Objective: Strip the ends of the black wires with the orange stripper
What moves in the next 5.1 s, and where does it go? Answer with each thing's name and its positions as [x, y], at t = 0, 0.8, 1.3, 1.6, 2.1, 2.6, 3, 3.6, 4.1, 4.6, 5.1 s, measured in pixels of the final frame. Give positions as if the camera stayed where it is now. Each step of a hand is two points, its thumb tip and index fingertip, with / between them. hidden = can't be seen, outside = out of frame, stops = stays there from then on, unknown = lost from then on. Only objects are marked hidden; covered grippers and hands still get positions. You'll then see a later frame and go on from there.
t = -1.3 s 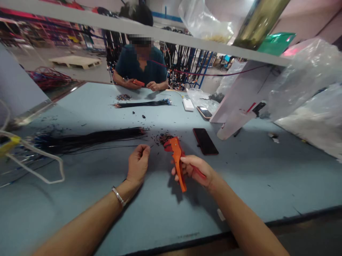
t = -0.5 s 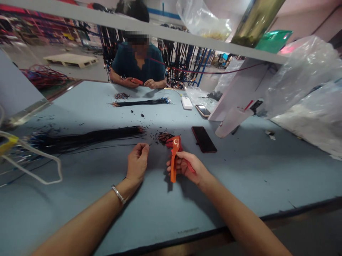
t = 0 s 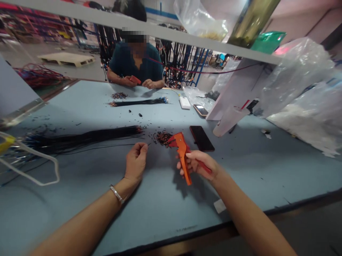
orange and red wire stripper: [183, 151] [201, 168] [181, 149] [181, 160] [181, 151] [172, 156] [176, 158] [176, 161] stops
left hand: [147, 146]/[147, 149] [148, 144]/[147, 148] [148, 144]/[146, 148] [149, 145]/[148, 149] [151, 146]/[150, 151] [154, 151]/[153, 156] [154, 150]/[154, 153] [158, 151]/[159, 154] [158, 152]/[158, 156] stops
right hand: [185, 155]/[178, 158] [200, 175]/[199, 176] [180, 152]/[180, 154] [180, 165]/[180, 167] [184, 157]/[178, 157] [175, 168]/[170, 167] [179, 169]/[173, 169] [181, 173]/[170, 168] [181, 174]/[170, 169] [179, 177]/[172, 172] [179, 178]/[173, 174]

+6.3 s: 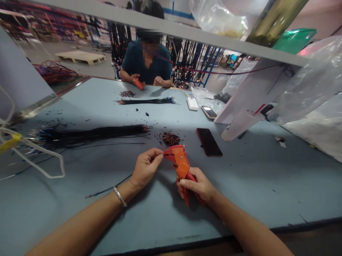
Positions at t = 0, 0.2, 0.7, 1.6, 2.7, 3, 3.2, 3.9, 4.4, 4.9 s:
orange and red wire stripper: [183, 168] [183, 168] [184, 164] [185, 157] [170, 159] [171, 158] [171, 158] [184, 161] [179, 157] [175, 169]
left hand: [164, 155]/[164, 160] [164, 155]/[164, 159] [163, 153]/[163, 157] [167, 155]/[165, 161] [171, 159]/[169, 160] [172, 158]/[169, 159] [171, 158]/[169, 158] [156, 147]/[155, 150] stops
right hand: [179, 182]/[180, 181] [179, 182]/[180, 181] [182, 176]/[180, 174] [181, 172]/[178, 166] [178, 171]/[176, 162] [178, 170]/[176, 164] [178, 169]/[177, 165] [189, 173]/[186, 160] [189, 167]/[185, 153] [182, 179]/[179, 162]

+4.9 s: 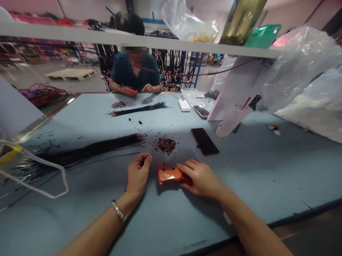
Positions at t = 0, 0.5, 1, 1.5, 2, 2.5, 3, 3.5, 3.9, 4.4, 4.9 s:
orange and red wire stripper: [174, 175] [169, 183] [169, 183] [199, 149] [217, 144] [212, 147] [187, 164] [184, 165] stops
right hand: [182, 184]/[177, 167] [179, 194]/[171, 174] [182, 189]/[173, 171] [208, 157]/[193, 153] [213, 157]/[205, 139] [208, 160]/[195, 142] [184, 186]/[177, 181] [183, 189]/[172, 172] [183, 189]/[173, 170] [181, 191]/[173, 176] [182, 190]/[174, 174]

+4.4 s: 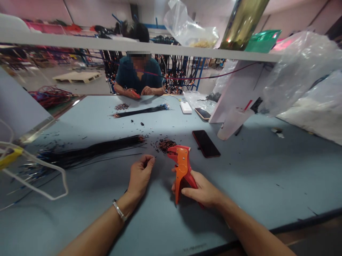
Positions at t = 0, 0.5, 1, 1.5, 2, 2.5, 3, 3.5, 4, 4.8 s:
orange and red wire stripper: [183, 169] [183, 168] [183, 168] [184, 168] [209, 151] [181, 166] [174, 176] [175, 173] [184, 169] [183, 171]
left hand: [155, 158]/[154, 162] [154, 158]/[155, 162] [155, 159]/[154, 163] [156, 159]/[157, 162] [153, 158]/[156, 163] [154, 157]/[157, 158] [157, 160]/[160, 163] [159, 162]/[163, 166] [159, 162]/[159, 166] [161, 164]/[161, 168]
right hand: [182, 192]/[174, 178] [183, 192]/[175, 176] [182, 191]/[176, 175] [184, 190]/[175, 173] [209, 165]/[195, 145] [183, 182]/[179, 162] [180, 181]/[178, 168] [180, 183]/[178, 168] [187, 182]/[179, 177] [187, 185]/[179, 180]

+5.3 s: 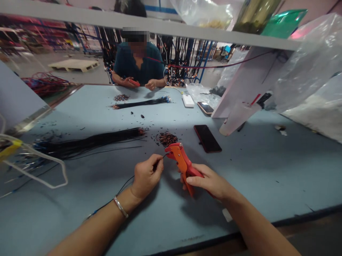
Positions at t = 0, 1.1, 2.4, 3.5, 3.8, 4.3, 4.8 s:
right hand: [186, 180]/[182, 177] [189, 176]/[186, 177] [188, 182]/[180, 179] [183, 181]/[184, 184] [182, 181]/[185, 186] [180, 180]/[185, 186] [179, 178]/[187, 187]

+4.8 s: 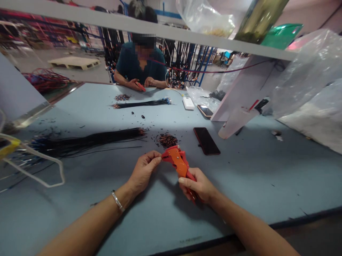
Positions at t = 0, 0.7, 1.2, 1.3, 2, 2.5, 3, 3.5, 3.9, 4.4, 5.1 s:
orange and red wire stripper: [182, 168] [184, 166] [185, 164] [185, 164] [184, 168] [184, 170] [182, 170] [183, 168] [187, 163] [173, 171] [170, 167]
left hand: [163, 157]/[161, 162] [162, 156]/[160, 160] [161, 156]/[160, 161] [161, 155]/[160, 160] [161, 158]/[159, 164] [159, 156]/[157, 162] [161, 157]/[158, 164] [161, 157]/[159, 163] [163, 157]/[160, 163] [168, 165]/[167, 164] [170, 170]/[169, 168]
right hand: [178, 179]/[186, 188] [183, 176]/[183, 180] [186, 176]/[180, 176] [186, 177]/[180, 176] [185, 187]/[179, 183] [186, 191]/[180, 184] [184, 189]/[181, 185] [185, 185]/[179, 182] [184, 180]/[183, 179] [181, 180]/[177, 166] [180, 176]/[176, 165]

